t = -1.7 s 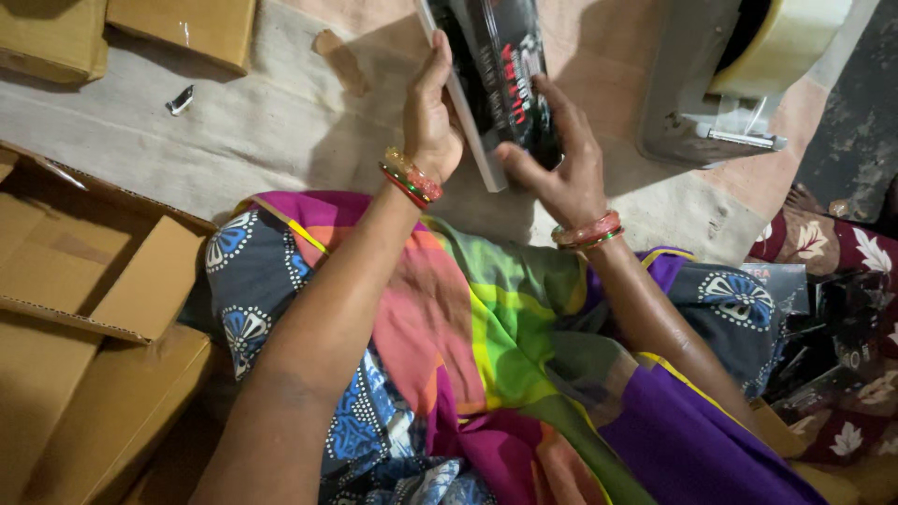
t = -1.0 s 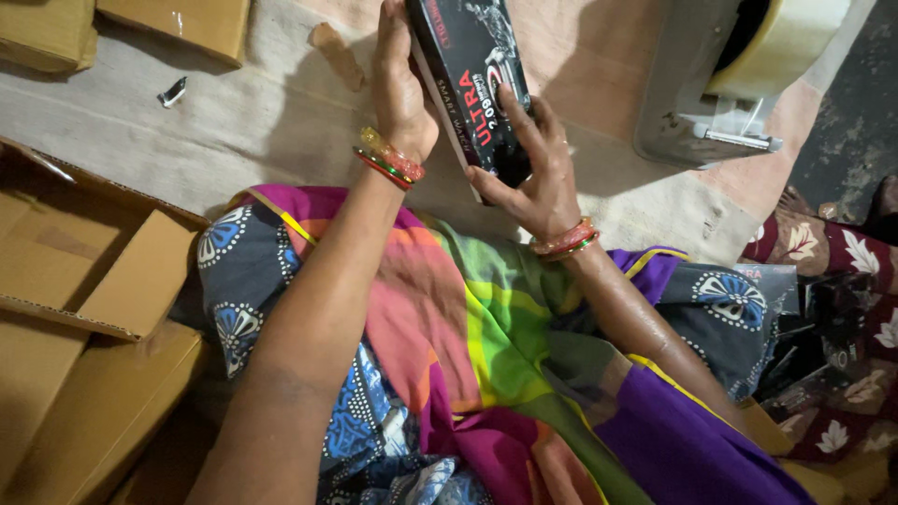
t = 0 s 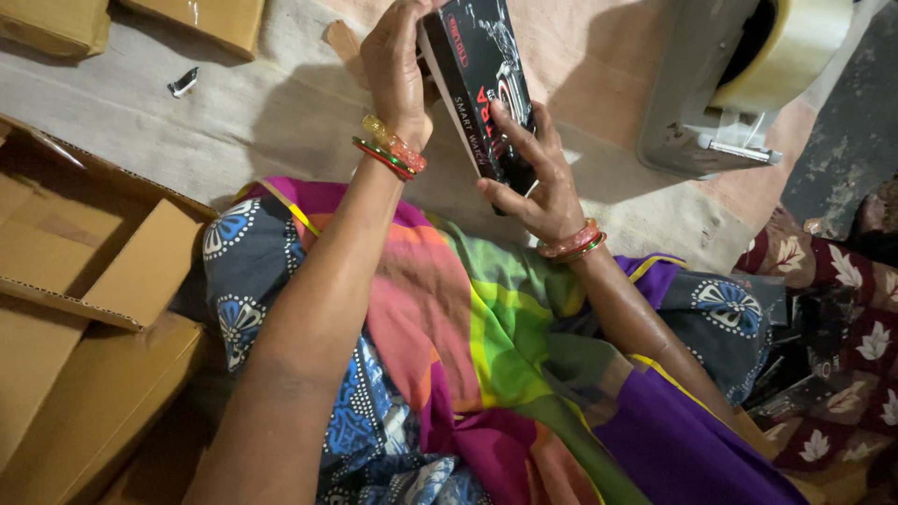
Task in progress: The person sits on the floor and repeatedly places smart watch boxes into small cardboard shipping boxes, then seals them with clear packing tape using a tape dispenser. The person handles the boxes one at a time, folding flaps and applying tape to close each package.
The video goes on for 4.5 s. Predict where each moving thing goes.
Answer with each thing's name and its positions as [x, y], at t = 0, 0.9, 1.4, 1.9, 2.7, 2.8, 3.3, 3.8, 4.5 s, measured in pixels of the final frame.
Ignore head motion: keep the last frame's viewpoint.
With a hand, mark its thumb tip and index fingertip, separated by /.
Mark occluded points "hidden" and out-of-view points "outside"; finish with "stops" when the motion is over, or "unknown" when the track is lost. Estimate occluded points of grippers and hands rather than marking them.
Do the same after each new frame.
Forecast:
black smart watch box: [480, 91] [467, 82] [466, 96] [507, 81] [719, 200] [732, 194] [732, 148] [863, 187] outside
small brown cardboard shipping box: hidden hidden hidden hidden [515, 167] [516, 158] [498, 142] [589, 163] [637, 206]
left hand: outside/[436, 4] outside unknown
right hand: [480, 190]/[499, 105] [533, 134]/[539, 117] [530, 135]/[530, 130] [568, 121]/[578, 113] [799, 228]/[797, 224] [812, 223]/[812, 219] [828, 199]/[819, 196] outside outside

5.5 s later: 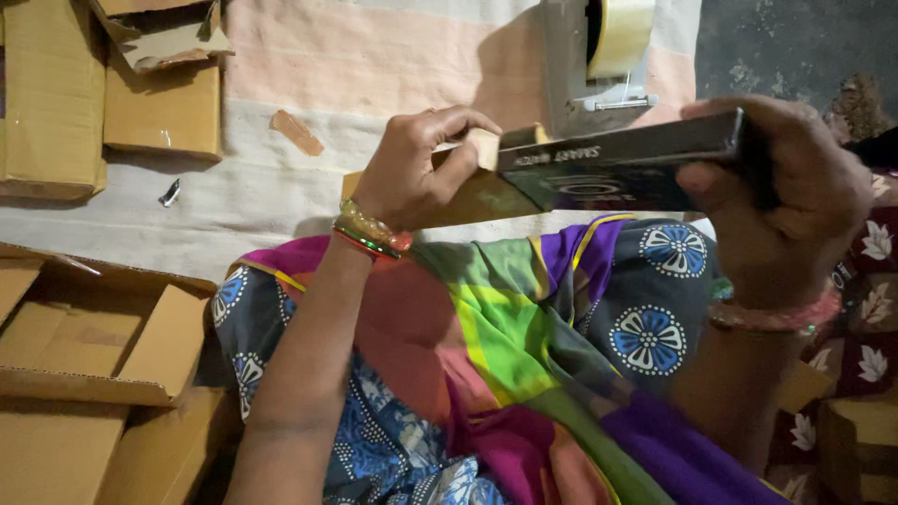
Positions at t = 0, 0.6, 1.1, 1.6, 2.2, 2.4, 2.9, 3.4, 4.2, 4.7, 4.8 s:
small brown cardboard shipping box: [456, 189] [436, 164] [470, 153] [471, 150] [470, 156] [469, 156] [472, 160] [469, 167] [468, 173] [462, 151] [458, 148]
strip of clear tape: hidden hidden hidden hidden hidden hidden hidden hidden [617, 90] [625, 104] [623, 107]
left hand: [477, 146]/[494, 121] [423, 119]/[391, 122] [389, 95]/[440, 62] [424, 120]/[441, 85] [426, 151]/[435, 83] [440, 138]/[445, 88] [444, 140]/[454, 122] [483, 164]/[454, 148] [478, 186]/[460, 152] [471, 152]/[450, 117] [470, 149]/[449, 114]
right hand: [680, 162]/[715, 121] [531, 135]/[565, 79] [512, 131]/[543, 65] [544, 113]/[528, 70] [544, 135]/[510, 91] [522, 131]/[508, 85] [517, 140]/[506, 129] [496, 173]/[501, 156] [609, 95]/[630, 97] [656, 108]/[645, 103] [648, 102]/[641, 108]

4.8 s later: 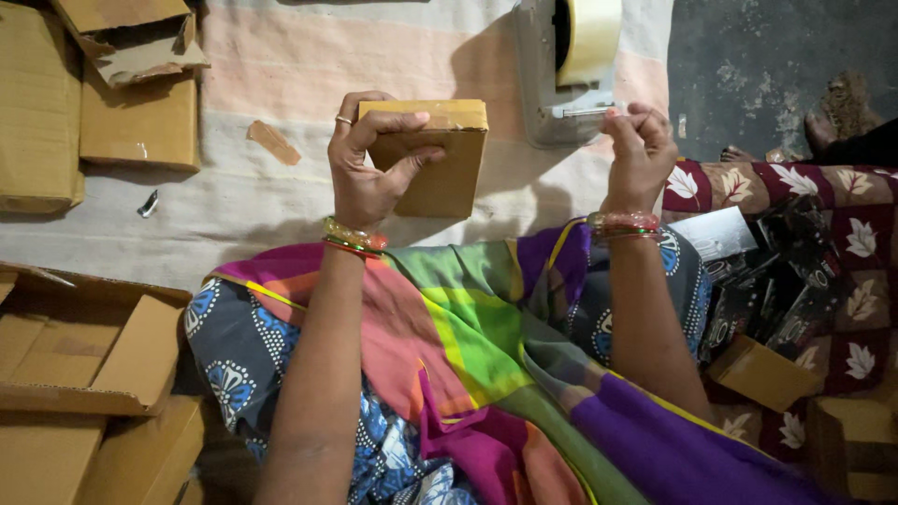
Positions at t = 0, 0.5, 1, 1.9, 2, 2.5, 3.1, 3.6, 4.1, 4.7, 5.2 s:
small brown cardboard shipping box: [429, 154] [433, 157] [442, 153] [410, 163] [406, 160] [401, 170] [457, 126] [397, 142] [391, 138] [390, 143] [404, 145]
strip of clear tape: [592, 112] [609, 147] [496, 152] [415, 129] [411, 127] hidden hidden hidden hidden hidden hidden
left hand: [441, 155]/[419, 122] [440, 155]/[421, 122] [445, 150]/[434, 108] [399, 115]/[399, 97] [383, 111]/[383, 84] [370, 121]/[364, 90] [429, 161]/[348, 115] [344, 126]/[317, 117] [330, 113]/[313, 117] [309, 111]/[318, 146] [318, 108]/[329, 161]
right hand: [615, 107]/[609, 113] [619, 136]/[625, 135] [505, 149]/[514, 133] [422, 141]/[477, 52] [427, 144]/[428, 119] [408, 152]/[386, 143] [528, 86]/[538, 62] [487, 131]/[491, 112] [479, 135]/[474, 105] [410, 140]/[457, 89] [388, 152]/[420, 89]

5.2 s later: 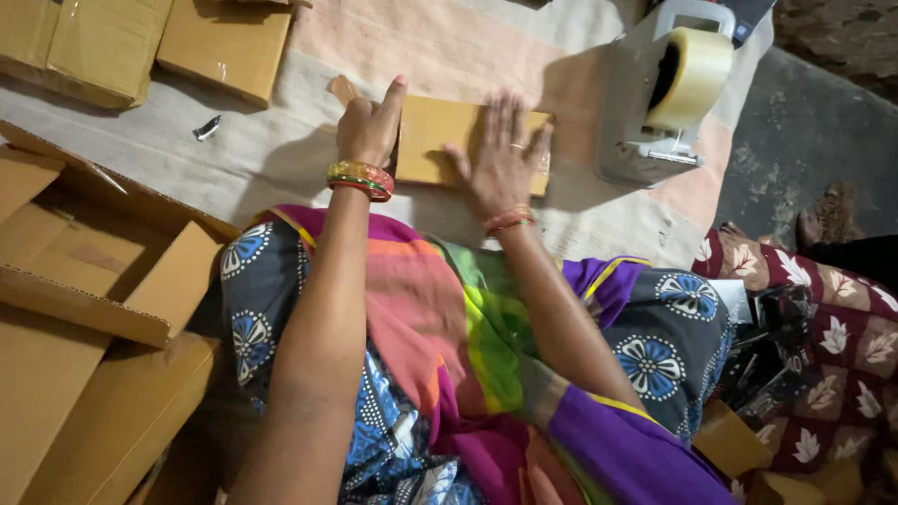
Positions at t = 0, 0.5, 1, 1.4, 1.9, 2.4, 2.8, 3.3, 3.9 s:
small brown cardboard shipping box: [466, 143] [486, 120] [471, 142] [464, 139] [467, 142] [481, 190] [823, 273] [743, 444] hidden
left hand: [401, 81]/[387, 135] [335, 51]/[373, 72] [388, 68]/[377, 117] [388, 67]/[382, 117] [399, 83]/[392, 99] [407, 79]/[409, 102] [399, 94]/[406, 95] [273, 78]/[283, 77] [284, 49]/[280, 40]
right hand: [446, 145]/[496, 96] [643, 114]/[599, 85] [412, 169]/[437, 115] [438, 136]/[476, 81] [531, 133]/[548, 103] [534, 191]/[557, 163] [885, 334]/[882, 311] [757, 387]/[765, 388] [541, 87]/[556, 30]

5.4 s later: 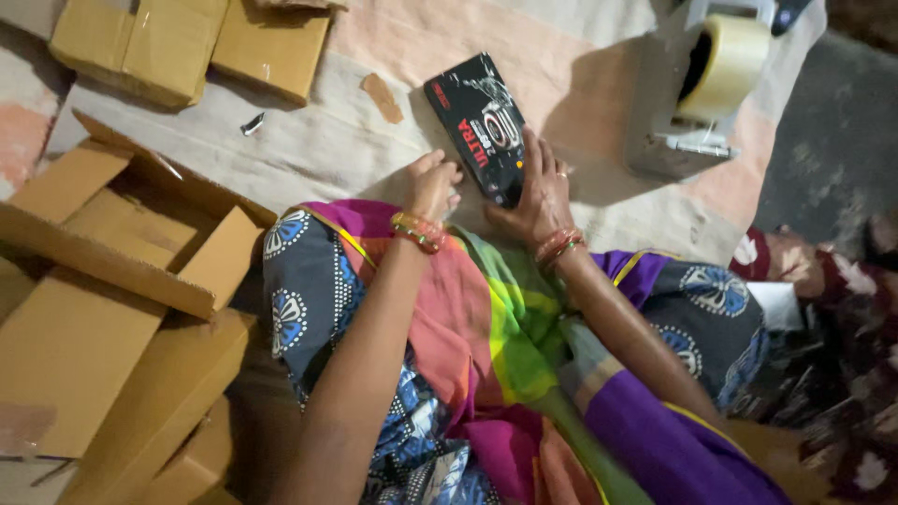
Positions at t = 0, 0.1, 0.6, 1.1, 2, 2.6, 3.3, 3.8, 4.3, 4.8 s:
black smart watch box: [480, 126] [483, 114] [487, 87] [489, 95] [484, 98] [528, 101] [531, 103] [528, 104] stops
white tray with watch and orange strap: hidden hidden hidden hidden hidden [455, 117] [344, 43] [343, 44] [347, 46] [362, 53]
left hand: [451, 163]/[445, 152] [445, 172]/[434, 149] [458, 106]/[459, 83] [463, 102]/[465, 78] [454, 110]/[459, 86] [421, 91]/[422, 102] [315, 52]/[313, 35] [313, 55]/[312, 37] [315, 53]/[322, 38] [326, 57]/[329, 41]
right hand: [492, 208]/[534, 130] [488, 190]/[533, 115] [503, 162]/[506, 118] [502, 162]/[505, 119] [505, 167]/[505, 124] [555, 133]/[531, 111] [577, 124]/[528, 115] [574, 125]/[524, 117] [570, 127]/[524, 119] [565, 132]/[524, 117]

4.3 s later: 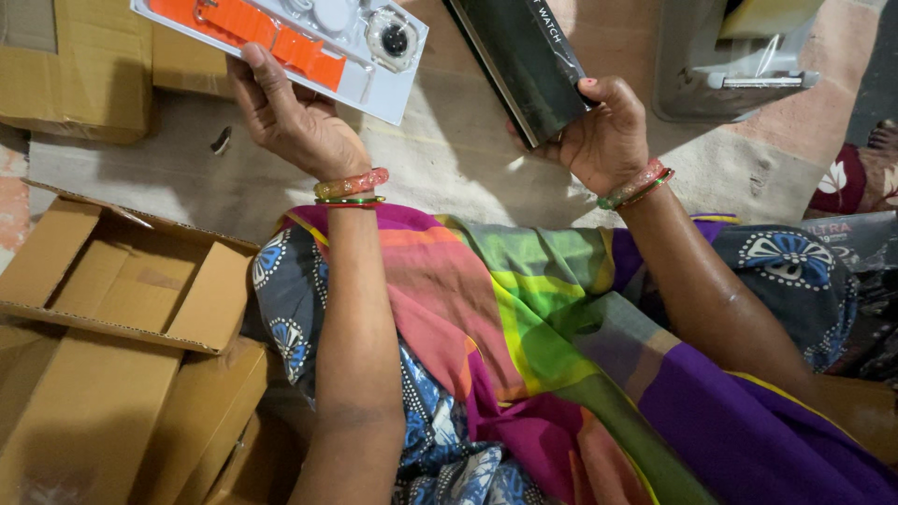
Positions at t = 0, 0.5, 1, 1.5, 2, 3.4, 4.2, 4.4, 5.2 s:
black smart watch box: [519, 63] [518, 61] [480, 58] [455, 70] [432, 86] [482, 68] [562, 47] [655, 82] [685, 283]
white tray with watch and orange strap: [285, 39] [309, 39] [427, 79] hidden hidden hidden hidden hidden hidden
small cardboard shipping box with torn flap: hidden hidden hidden hidden hidden hidden [191, 45] [380, 130] [445, 186]
left hand: [246, 62]/[254, 36] [264, 60]/[268, 34] [400, 47]/[406, 43] [376, 40]/[403, 28] [369, 52]/[439, 34] [230, 10]/outside [157, 70]/[128, 41] [295, 106]/[313, 78] [431, 223]/[442, 118]
right hand: [589, 80]/[530, 72] [582, 89]/[530, 69] [499, 152]/[512, 66] [481, 187]/[491, 93] [473, 189]/[466, 107] [541, 102]/[543, 82] [625, 103]/[640, 64] [713, 161]/[751, 100] outside

